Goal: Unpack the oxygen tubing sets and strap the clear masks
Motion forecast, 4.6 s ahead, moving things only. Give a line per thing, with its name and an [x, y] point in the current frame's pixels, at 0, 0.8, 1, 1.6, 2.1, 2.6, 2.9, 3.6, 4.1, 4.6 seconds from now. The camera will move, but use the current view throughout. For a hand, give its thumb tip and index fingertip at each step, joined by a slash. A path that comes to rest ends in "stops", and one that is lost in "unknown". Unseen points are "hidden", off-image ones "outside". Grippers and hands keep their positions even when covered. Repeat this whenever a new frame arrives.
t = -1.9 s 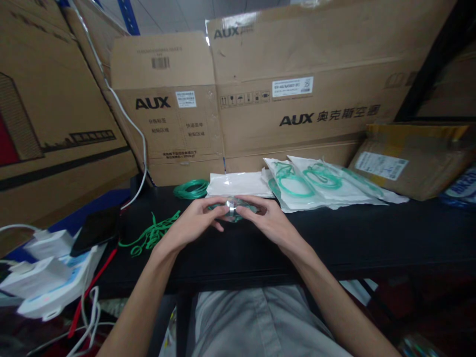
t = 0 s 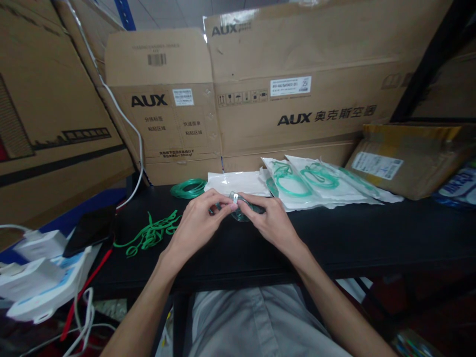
clear oxygen mask: [239, 208] [242, 211] [239, 213] [237, 209] [238, 208] [240, 208] [243, 207] [237, 216] [237, 216] [252, 189]
small metal nose clip: [235, 199] [238, 200] [234, 203] [226, 207] [227, 204] [232, 206] [221, 214] [200, 227] [188, 236] hidden
left hand: [236, 205]/[235, 209] [238, 206]/[237, 209] [236, 205]/[232, 197] [230, 216]/[232, 201] [230, 216]/[231, 200] [230, 216]/[231, 204] [218, 218]/[221, 204] [198, 241]/[195, 241] [190, 245]/[193, 228] [210, 214]/[212, 204]
right hand: [239, 203]/[232, 195] [241, 201]/[232, 200] [240, 201]/[230, 202] [234, 214]/[231, 201] [237, 210]/[232, 202] [239, 208]/[234, 201] [241, 205]/[239, 202] [233, 215]/[232, 205] [233, 217]/[231, 206] [246, 196]/[245, 187]

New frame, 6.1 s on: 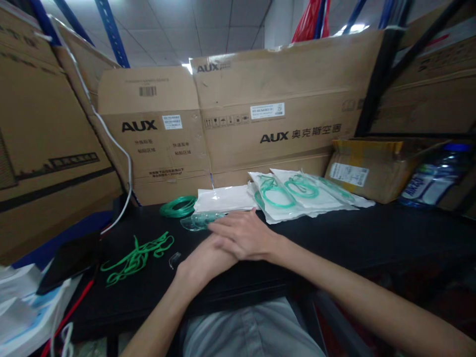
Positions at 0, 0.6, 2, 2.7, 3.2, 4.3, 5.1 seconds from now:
white and clear plastic pouch: [344, 193] hidden [188, 200] [223, 199] [206, 189] hidden [220, 200]
coiled green oxygen tubing: [341, 191] hidden [199, 197] [231, 197] [308, 173] [303, 168] [305, 165]
clear oxygen mask: hidden hidden [173, 195] [212, 187] [274, 181] stops

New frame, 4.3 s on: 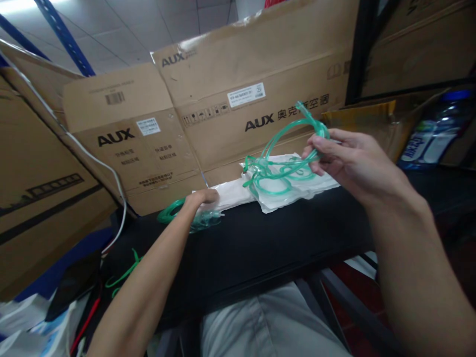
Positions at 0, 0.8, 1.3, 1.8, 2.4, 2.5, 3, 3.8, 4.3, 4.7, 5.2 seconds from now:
coiled green oxygen tubing: [292, 151] [293, 148] [289, 150] [249, 236] [248, 236] [248, 236] [246, 240] [245, 240] [244, 241] [244, 245] [245, 247]
clear oxygen mask: [255, 171] [258, 171] [252, 176] [222, 260] [224, 263] [225, 265] [225, 272] [224, 264] [223, 266] [208, 259] [202, 259]
green elastic strap: [251, 177] [254, 180] [249, 184] [219, 278] [225, 283] [226, 280] [225, 295] [226, 282] [226, 290] [212, 269] [205, 265]
right hand: [309, 143]/[310, 150] [313, 141]/[314, 148] [305, 144]/[305, 151] [263, 217]/[262, 221] [239, 262]/[239, 264] [240, 261]/[240, 263] [253, 265]/[243, 268] [247, 261]/[247, 270] [241, 264]/[244, 272] [242, 260]/[245, 265] [255, 284]/[249, 265]

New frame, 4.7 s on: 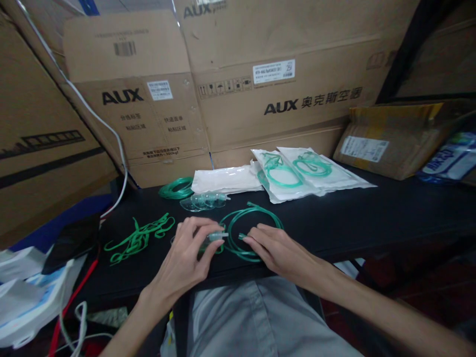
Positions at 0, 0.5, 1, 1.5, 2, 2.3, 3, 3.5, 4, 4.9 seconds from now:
coiled green oxygen tubing: [251, 230] [251, 232] [257, 236] [261, 235] [262, 226] [241, 197] [171, 180] [168, 187] stops
clear oxygen mask: [209, 239] [202, 238] [196, 238] [196, 238] [196, 238] [196, 238] [196, 238] [196, 238] [190, 239] [220, 197]
green elastic strap: [215, 249] [208, 244] [201, 240] [201, 240] [201, 240] [201, 240] [201, 240] [201, 240] [200, 241] [225, 208]
left hand: [216, 240]/[221, 231] [225, 217]/[225, 212] [253, 209]/[254, 211] [250, 220]/[249, 218] [251, 203]/[247, 207] [230, 178]/[232, 178] [164, 180]/[160, 184] [162, 184]/[155, 189] [188, 182]/[188, 182] [214, 194]/[209, 190]
right hand: [248, 244]/[249, 250] [258, 269]/[253, 250] [277, 257]/[261, 253] [273, 260]/[262, 252] [278, 210]/[281, 202] [254, 200]/[257, 206] [182, 169]/[184, 171] [183, 176]/[182, 176] [192, 247]/[190, 227] [228, 198]/[221, 192]

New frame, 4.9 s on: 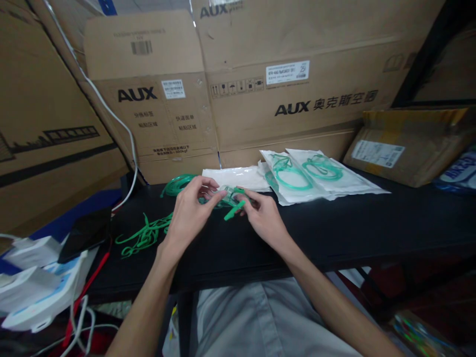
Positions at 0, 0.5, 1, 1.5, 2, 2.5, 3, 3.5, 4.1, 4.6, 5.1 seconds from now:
clear oxygen mask: [229, 196] [231, 193] [232, 198] [238, 195] [240, 192] [242, 193] [251, 189] [241, 199] [238, 193] [234, 190] [242, 187]
green elastic strap: [234, 207] [231, 209] [222, 208] [218, 192] [234, 207] [225, 223] [233, 238] [232, 248] [234, 249] [221, 245] [217, 250]
left hand: [225, 192]/[219, 188] [231, 194]/[231, 209] [225, 202]/[229, 203] [199, 190]/[204, 191] [194, 179]/[197, 177] [230, 196]/[231, 195] [218, 207]/[218, 217] [231, 201]/[230, 209] [239, 205]/[238, 219] [234, 202]/[229, 214] [239, 215]/[235, 225]
right hand: [238, 198]/[231, 191] [235, 199]/[230, 182] [236, 195]/[233, 182] [244, 191]/[243, 182] [251, 189]/[246, 183] [233, 200]/[231, 183] [248, 190]/[242, 184] [236, 201]/[229, 189] [238, 197]/[232, 182] [236, 205]/[230, 178] [244, 202]/[235, 175]

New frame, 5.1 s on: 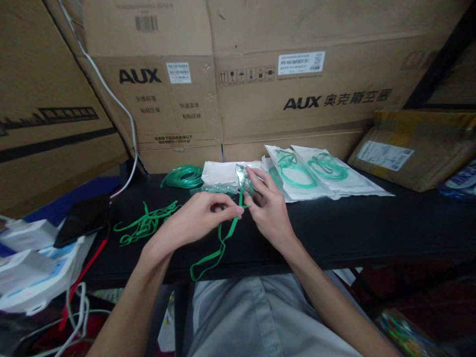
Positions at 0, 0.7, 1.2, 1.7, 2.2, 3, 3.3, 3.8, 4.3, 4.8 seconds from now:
clear oxygen mask: [246, 180] [234, 186] [248, 182] [242, 186] [224, 194] [233, 190] [236, 191] [235, 190] [237, 197] [236, 199]
green elastic strap: [221, 243] [221, 241] [132, 183] [150, 213] [148, 216] [141, 223] stops
left hand: [243, 208]/[238, 219] [237, 199]/[229, 213] [110, 156]/[110, 156] [157, 204]/[148, 211] [206, 187]/[205, 202] [229, 190]/[233, 189] [232, 191]/[235, 193] [226, 187]/[230, 186] [230, 192]/[233, 192] [232, 197]/[234, 194]
right hand: [248, 196]/[241, 167] [243, 201]/[229, 173] [249, 195]/[245, 169] [244, 199]/[235, 175] [239, 206]/[222, 177] [240, 188]/[235, 178] [239, 188]/[234, 181] [233, 197]/[231, 179] [233, 197]/[226, 185] [234, 198]/[228, 188]

